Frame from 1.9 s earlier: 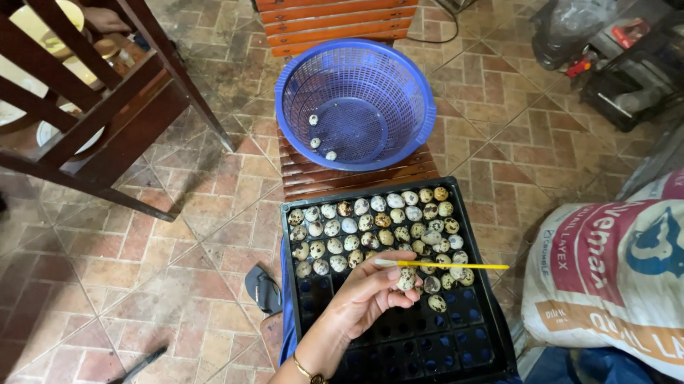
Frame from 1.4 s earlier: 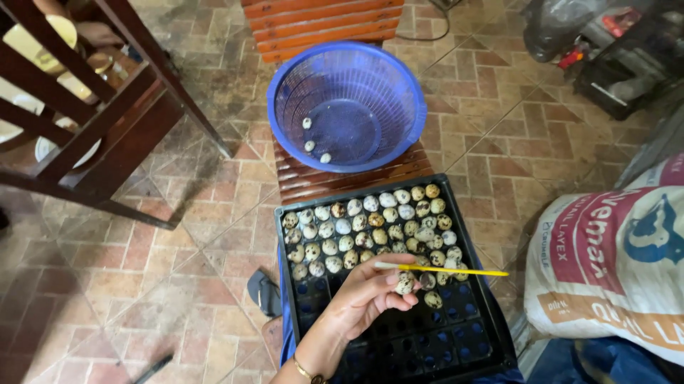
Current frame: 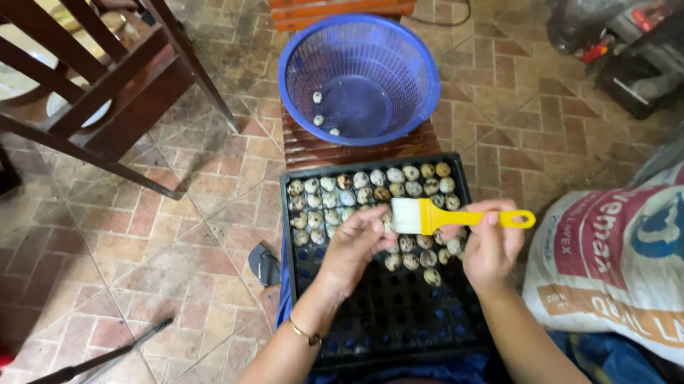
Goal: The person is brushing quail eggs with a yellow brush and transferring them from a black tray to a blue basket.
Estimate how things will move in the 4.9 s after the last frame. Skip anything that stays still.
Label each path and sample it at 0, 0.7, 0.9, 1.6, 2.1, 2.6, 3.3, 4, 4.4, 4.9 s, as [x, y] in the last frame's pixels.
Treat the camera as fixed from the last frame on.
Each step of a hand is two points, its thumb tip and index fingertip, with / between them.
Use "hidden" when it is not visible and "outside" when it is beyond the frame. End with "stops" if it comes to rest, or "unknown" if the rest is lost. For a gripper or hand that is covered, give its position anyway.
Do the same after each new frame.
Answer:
yellow brush with white bristles: [462, 218] [443, 225] [451, 223] [467, 219] [461, 221] [449, 223] [457, 226] [462, 224] [453, 223] [466, 221]
right hand: [485, 216]/[466, 213] [479, 220]/[457, 219] [483, 217]/[461, 218] [497, 216]/[472, 214] [485, 212]/[463, 215] [473, 214]/[452, 221] [491, 215]/[464, 219] [488, 213]/[464, 218] [488, 211]/[464, 217] [499, 208]/[474, 212]

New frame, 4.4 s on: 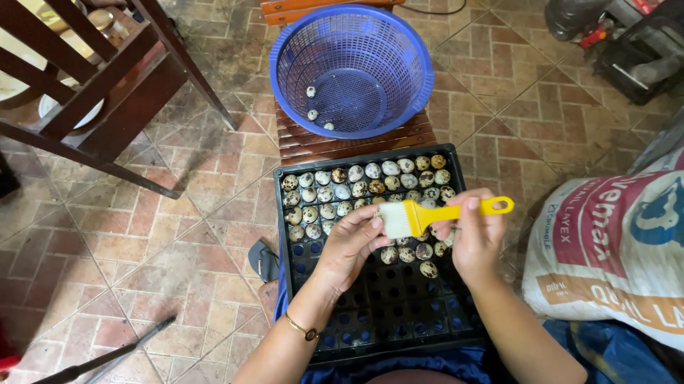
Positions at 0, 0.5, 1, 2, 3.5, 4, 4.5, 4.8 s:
yellow brush with white bristles: [446, 212] [459, 210] [459, 210] [453, 211] [448, 212] [460, 210] [453, 209] [455, 209]

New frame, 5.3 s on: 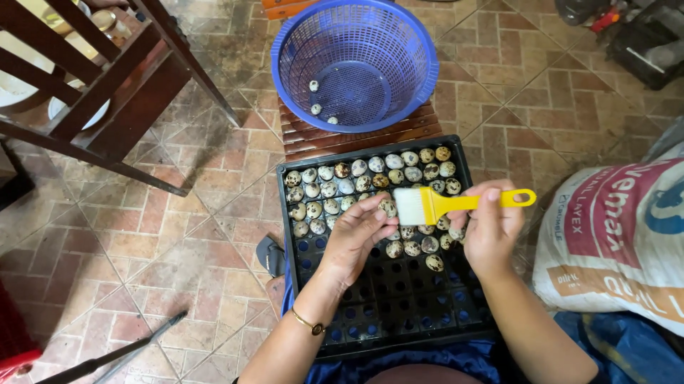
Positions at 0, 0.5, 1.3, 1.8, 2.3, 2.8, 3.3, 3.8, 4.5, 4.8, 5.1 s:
right hand: [497, 192]/[472, 196] [480, 190]/[458, 197] [490, 195]/[467, 199] [496, 194]/[471, 198] [480, 196]/[460, 202] [498, 196]/[475, 201] [486, 193]/[464, 200] [486, 191]/[462, 198] [493, 192]/[467, 198] [493, 187]/[469, 196] [482, 193]/[460, 201]

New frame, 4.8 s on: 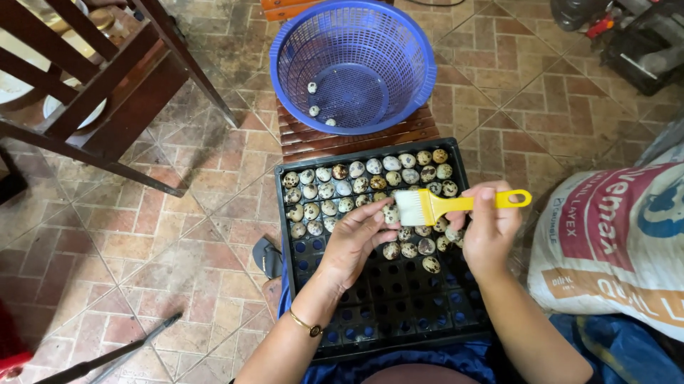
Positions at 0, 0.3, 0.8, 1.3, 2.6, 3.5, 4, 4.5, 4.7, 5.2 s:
yellow brush with white bristles: [462, 204] [452, 209] [463, 210] [455, 209] [454, 211] [446, 207] [452, 207] [459, 206] [452, 207] [450, 207]
right hand: [491, 190]/[467, 199] [481, 196]/[459, 204] [489, 198]/[464, 203] [478, 197]/[456, 204] [496, 198]/[471, 202] [478, 192]/[455, 200] [489, 191]/[463, 197] [483, 193]/[459, 199] stops

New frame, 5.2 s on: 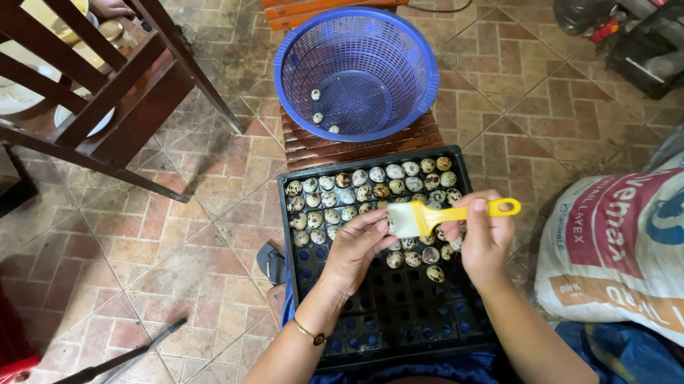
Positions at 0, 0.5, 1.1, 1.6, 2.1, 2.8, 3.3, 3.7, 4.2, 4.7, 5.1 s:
yellow brush with white bristles: [452, 214] [458, 216] [464, 218] [449, 219] [460, 217] [467, 217] [457, 214] [463, 213] [456, 217] [465, 216] [452, 217]
right hand: [484, 201]/[460, 208] [494, 202]/[468, 208] [498, 205]/[471, 211] [479, 206]/[456, 213] [490, 208]/[464, 211] [501, 208]/[473, 209] [484, 201]/[461, 207] [490, 202]/[465, 207] [481, 205]/[458, 210] [499, 204]/[471, 208] [485, 203]/[461, 209]

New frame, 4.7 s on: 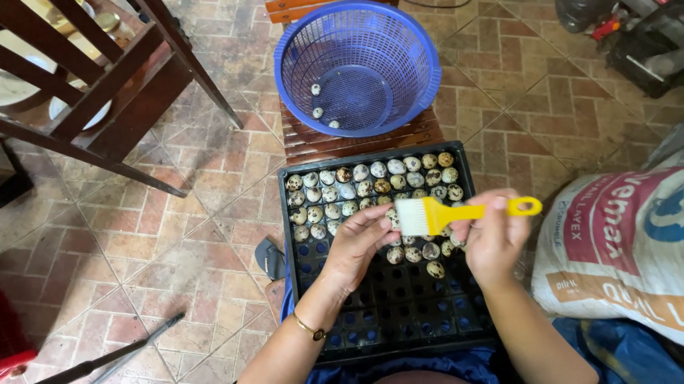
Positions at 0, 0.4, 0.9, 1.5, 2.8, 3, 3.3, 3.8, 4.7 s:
right hand: [503, 201]/[474, 205] [488, 200]/[464, 206] [499, 205]/[469, 209] [497, 200]/[470, 205] [497, 201]/[470, 205] [487, 199]/[464, 205] [487, 199]/[464, 205] [498, 199]/[471, 204] [490, 200]/[467, 205]

